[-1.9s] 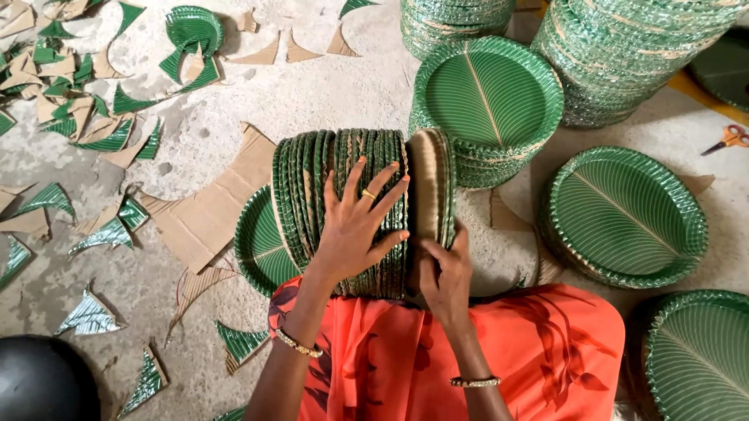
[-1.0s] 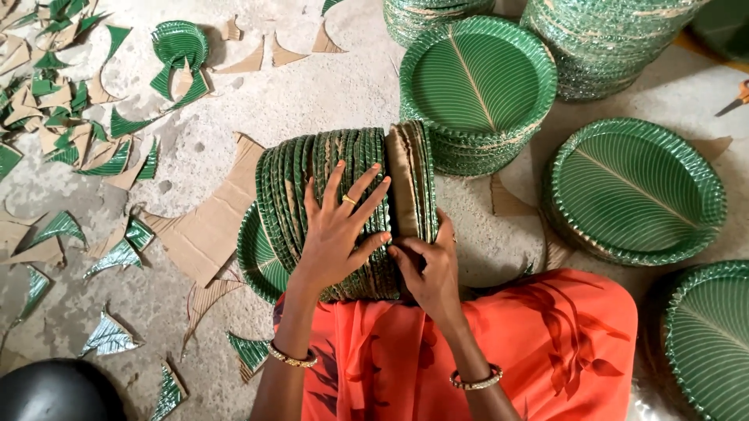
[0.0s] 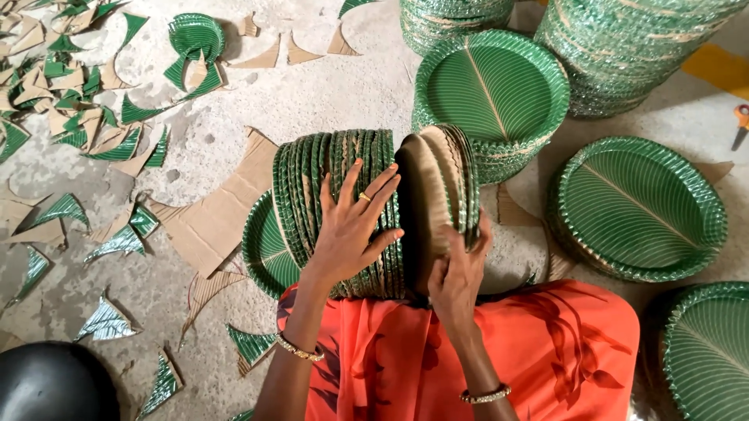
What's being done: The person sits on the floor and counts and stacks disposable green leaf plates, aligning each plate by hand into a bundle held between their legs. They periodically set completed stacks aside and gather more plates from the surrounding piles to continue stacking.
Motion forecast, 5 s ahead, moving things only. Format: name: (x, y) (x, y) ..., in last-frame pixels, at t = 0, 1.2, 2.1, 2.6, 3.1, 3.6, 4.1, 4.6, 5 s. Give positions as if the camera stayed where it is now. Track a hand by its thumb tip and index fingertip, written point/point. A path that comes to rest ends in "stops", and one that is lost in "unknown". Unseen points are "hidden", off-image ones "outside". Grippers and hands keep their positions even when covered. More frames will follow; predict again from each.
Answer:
stack of green leaf plates: (337, 210) (335, 216) (333, 218) (332, 218) (335, 216) (334, 214) (363, 220) (360, 215) (349, 216)
bundle of green leaf plates: (441, 205) (412, 213) (377, 222) (385, 224) (362, 218) (380, 211) (735, 259) outside outside
left hand: (404, 232)/(397, 177) (404, 228)/(393, 174) (388, 216)/(388, 175) (388, 215)/(394, 174) (388, 225)/(388, 176) (391, 232)/(401, 203) (410, 237)/(404, 202) (426, 240)/(420, 207) (420, 237)/(403, 190)
right hand: (444, 254)/(440, 230) (437, 255)/(431, 241) (401, 255)/(415, 241) (423, 255)/(424, 241) (420, 253)/(416, 239) (410, 253)/(443, 227) (554, 286)/(606, 260) outside (684, 338)/(727, 325)

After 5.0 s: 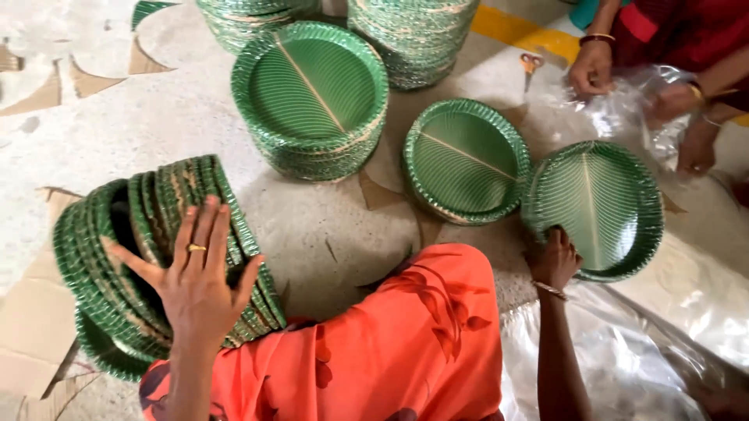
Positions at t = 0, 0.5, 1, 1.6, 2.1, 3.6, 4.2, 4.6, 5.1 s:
stack of green leaf plates: (164, 263) (167, 269) (152, 272) (150, 276) (152, 274) (152, 280) stops
bundle of green leaf plates: (592, 210) (466, 210) stops
bundle of green leaf plates: hidden hidden (275, 221) (270, 227) (274, 224) (272, 209) (260, 215) stops
left hand: (262, 255)/(225, 212) (239, 257)/(204, 214) (228, 258)/(197, 218) (219, 258)/(191, 220) (214, 257)/(193, 222) (217, 266)/(180, 226) (209, 267)/(181, 235) (208, 267)/(180, 233) (201, 268)/(180, 234)
right hand: (528, 250)/(550, 229) (263, 276)/(264, 245) (271, 269)/(266, 261) (298, 251)/(290, 223) (302, 245)/(287, 236) (294, 245)/(292, 225) (269, 268)/(269, 253) (267, 267)/(267, 250) (261, 272)/(260, 257)

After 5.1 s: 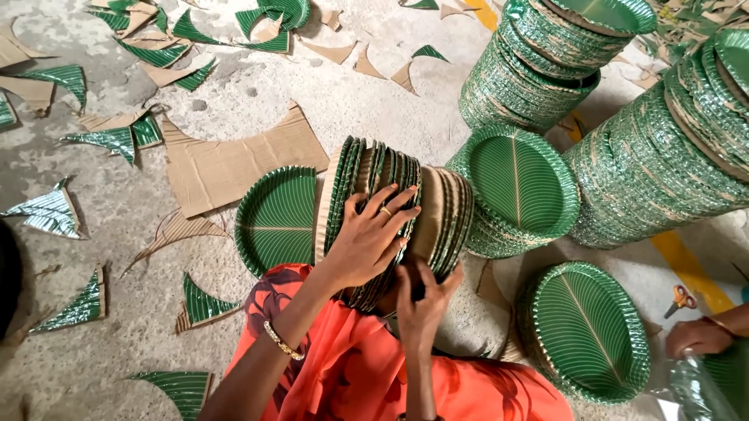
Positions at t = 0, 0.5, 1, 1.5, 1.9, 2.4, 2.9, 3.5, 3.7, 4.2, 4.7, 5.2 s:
stack of green leaf plates: (369, 220) (363, 220) (363, 218) (362, 219) (363, 217) (361, 217) (362, 214) (362, 209) (369, 197) (353, 216) (322, 202) hidden
bundle of green leaf plates: (441, 232) (442, 232) (437, 231) (432, 233) (430, 229) (428, 223) (435, 220) (461, 217) (475, 225) (659, 314) outside hidden
left hand: (403, 240)/(416, 209) (401, 239)/(415, 207) (398, 238)/(413, 205) (396, 238)/(414, 209) (393, 232)/(414, 197) (394, 232)/(412, 186) (390, 228)/(412, 192) (397, 244)/(414, 234) (406, 243)/(391, 197) (323, 223)/(312, 186) (293, 211)/(282, 175) (437, 171)/(426, 155)
right hand: (405, 273)/(413, 262) (415, 275)/(420, 259) (415, 275)/(418, 264) (418, 286)/(417, 267) (399, 266)/(418, 257) (397, 270)/(407, 261) (410, 273)/(414, 263) (396, 262)/(463, 256) (410, 262)/(448, 267) (562, 369)/(583, 361) outside (595, 226)/(604, 223)

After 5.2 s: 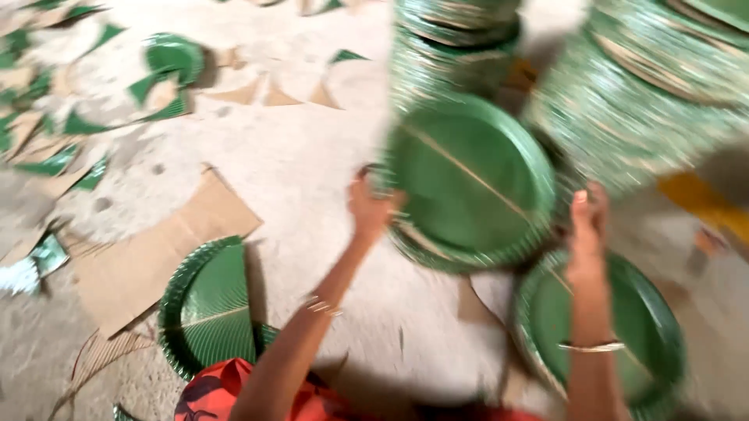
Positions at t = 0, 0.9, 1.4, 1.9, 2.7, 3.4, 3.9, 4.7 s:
tall stack of green leaf plates: (468, 187) (458, 229) (411, 270) (378, 280) (369, 282) (378, 284) (379, 282) (372, 279)
left hand: (385, 188)/(369, 174) (321, 245)/(293, 220) (441, 265)/(402, 207) (475, 320)/(451, 237) (465, 321)/(441, 244) stops
right hand: (574, 204)/(586, 192) (495, 198)/(486, 187) (497, 305)/(485, 287) (467, 333)/(455, 314) (464, 341)/(468, 326) (460, 340)/(471, 321) (474, 342)/(482, 323) (476, 344)/(482, 336)

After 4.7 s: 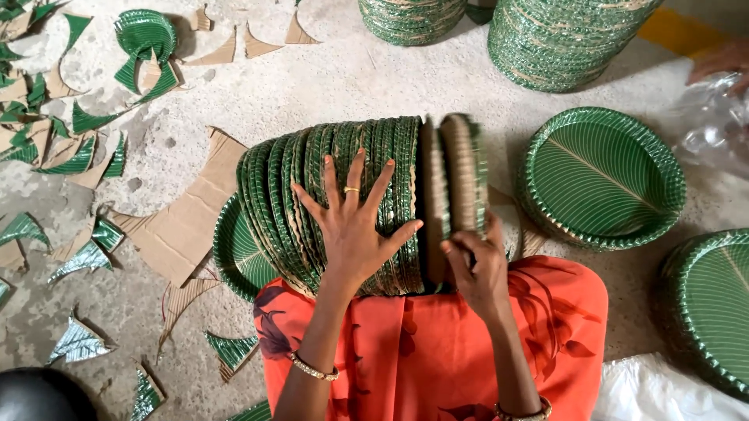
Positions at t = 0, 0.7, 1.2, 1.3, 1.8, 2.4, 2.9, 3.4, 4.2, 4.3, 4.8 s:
bundle of green leaf plates: (458, 193) (447, 190) (453, 194) (468, 192) (442, 194) (462, 195) (452, 192) (464, 192) (457, 192) (449, 192) (440, 193)
left hand: (424, 224)/(390, 162) (425, 228)/(391, 164) (424, 226)/(390, 165) (424, 226)/(390, 165) (419, 227)/(401, 173) (421, 229)/(400, 173) (420, 229)/(400, 174) (415, 223)/(400, 174) (411, 218)/(397, 172) (410, 219)/(396, 173) (394, 210)/(395, 173)
right hand: (448, 244)/(453, 237) (434, 248)/(436, 235) (442, 250)/(452, 233) (463, 243)/(470, 218) (427, 254)/(431, 243) (465, 250)/(455, 228) (434, 247)/(435, 231) (450, 246)/(461, 220) (456, 250)/(451, 225) (431, 248)/(434, 231) (424, 249)/(426, 232)

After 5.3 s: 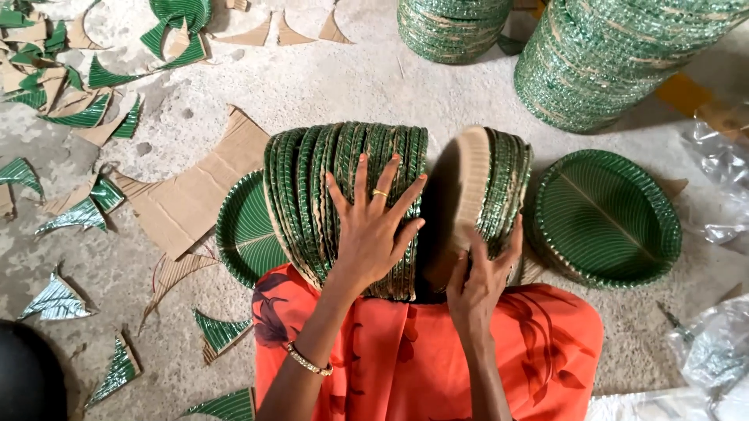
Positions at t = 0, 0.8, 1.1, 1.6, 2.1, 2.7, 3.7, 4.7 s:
tall stack of green leaf plates: (345, 209) (341, 211) (341, 212) (347, 209) (369, 199) (351, 179) (343, 217) (350, 213)
bundle of green leaf plates: (477, 207) (459, 209) (463, 209) (506, 216) outside outside (669, 341) (669, 341)
left hand: (421, 218)/(422, 178) (428, 224)/(428, 183) (432, 228)/(425, 182) (429, 229)/(431, 194) (433, 230)/(430, 194) (420, 229)/(419, 182) (418, 232)/(409, 180) (411, 220)/(410, 184)
right hand: (463, 252)/(460, 234) (443, 253)/(456, 247) (450, 247)/(466, 241) (540, 227)/(549, 224) outside (633, 326)/(656, 307) (420, 250)/(430, 238) (460, 244)/(463, 224)

